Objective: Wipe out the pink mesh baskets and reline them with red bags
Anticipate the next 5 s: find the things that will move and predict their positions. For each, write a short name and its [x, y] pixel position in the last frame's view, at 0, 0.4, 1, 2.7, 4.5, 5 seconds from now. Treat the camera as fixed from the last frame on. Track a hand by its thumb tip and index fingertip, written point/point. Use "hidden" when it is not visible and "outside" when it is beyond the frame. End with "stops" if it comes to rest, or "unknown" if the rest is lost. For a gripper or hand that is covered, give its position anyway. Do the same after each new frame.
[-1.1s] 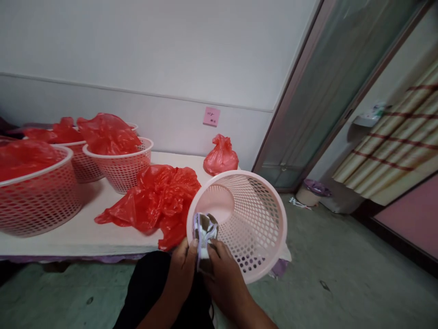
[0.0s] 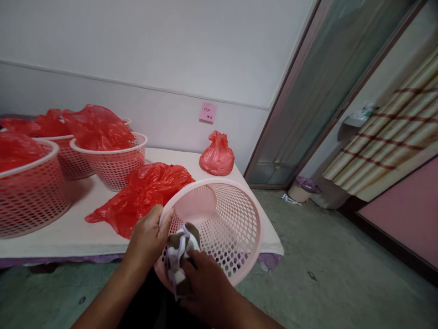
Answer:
pink mesh basket: [211, 233] [219, 222] [221, 241] [202, 236] [202, 244] [198, 241]
brown and white checked cloth: [181, 256] [189, 237] [208, 221] [221, 207] hidden [195, 202]
left hand: [172, 210]/[163, 224] [178, 228]/[173, 245] [182, 231]/[175, 245] [160, 236]/[163, 234] [155, 254]/[163, 243] [149, 245]/[155, 235]
right hand: [183, 301]/[177, 265] [184, 272]/[181, 251] [220, 228]/[216, 226] [227, 200]/[228, 201] unknown

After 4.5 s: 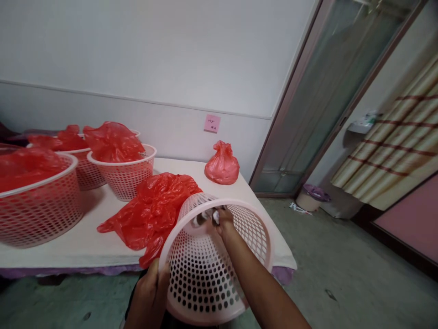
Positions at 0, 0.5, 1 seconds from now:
brown and white checked cloth: hidden [205, 212] [194, 217]
left hand: [169, 265]/[175, 254] [162, 256]/[166, 246] [161, 253]/[166, 244]

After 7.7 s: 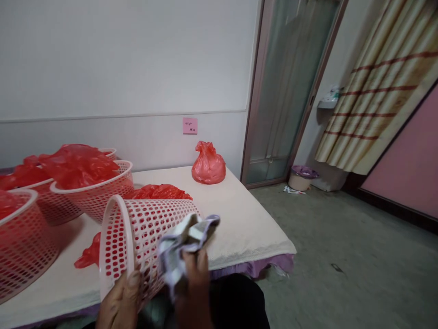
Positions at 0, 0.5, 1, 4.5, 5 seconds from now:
pink mesh basket: [151, 245] [155, 253] [163, 242] [160, 253] [156, 242]
brown and white checked cloth: [183, 245] [206, 242] [207, 257] [208, 260] [203, 269]
left hand: [139, 266]/[149, 263] [139, 248]/[150, 246] [192, 295]/[192, 248] [139, 263]/[141, 259] [138, 255]/[151, 245]
right hand: [178, 273]/[179, 249] [195, 269]/[195, 243] [191, 281]/[203, 250] [199, 276]/[200, 252] unknown

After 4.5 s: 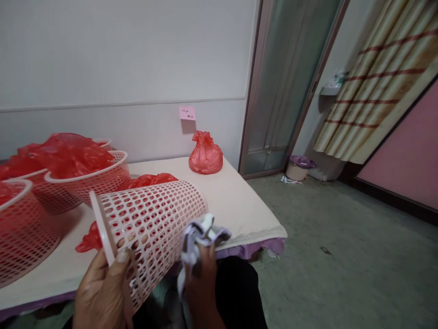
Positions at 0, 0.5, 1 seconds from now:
pink mesh basket: [151, 236] [146, 225] [164, 223]
brown and white checked cloth: [200, 242] [194, 250] [187, 261]
left hand: [129, 244]/[133, 241] [128, 237]/[142, 228] [163, 265]/[172, 240]

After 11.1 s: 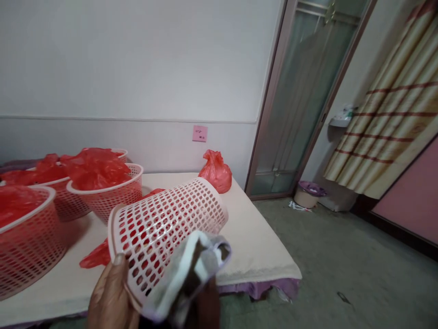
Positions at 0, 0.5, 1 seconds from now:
pink mesh basket: [166, 238] [163, 231] [180, 218]
brown and white checked cloth: [190, 274] [195, 268] [201, 262]
left hand: [127, 253]/[133, 248] [129, 237]/[139, 221] [157, 239]/[167, 230]

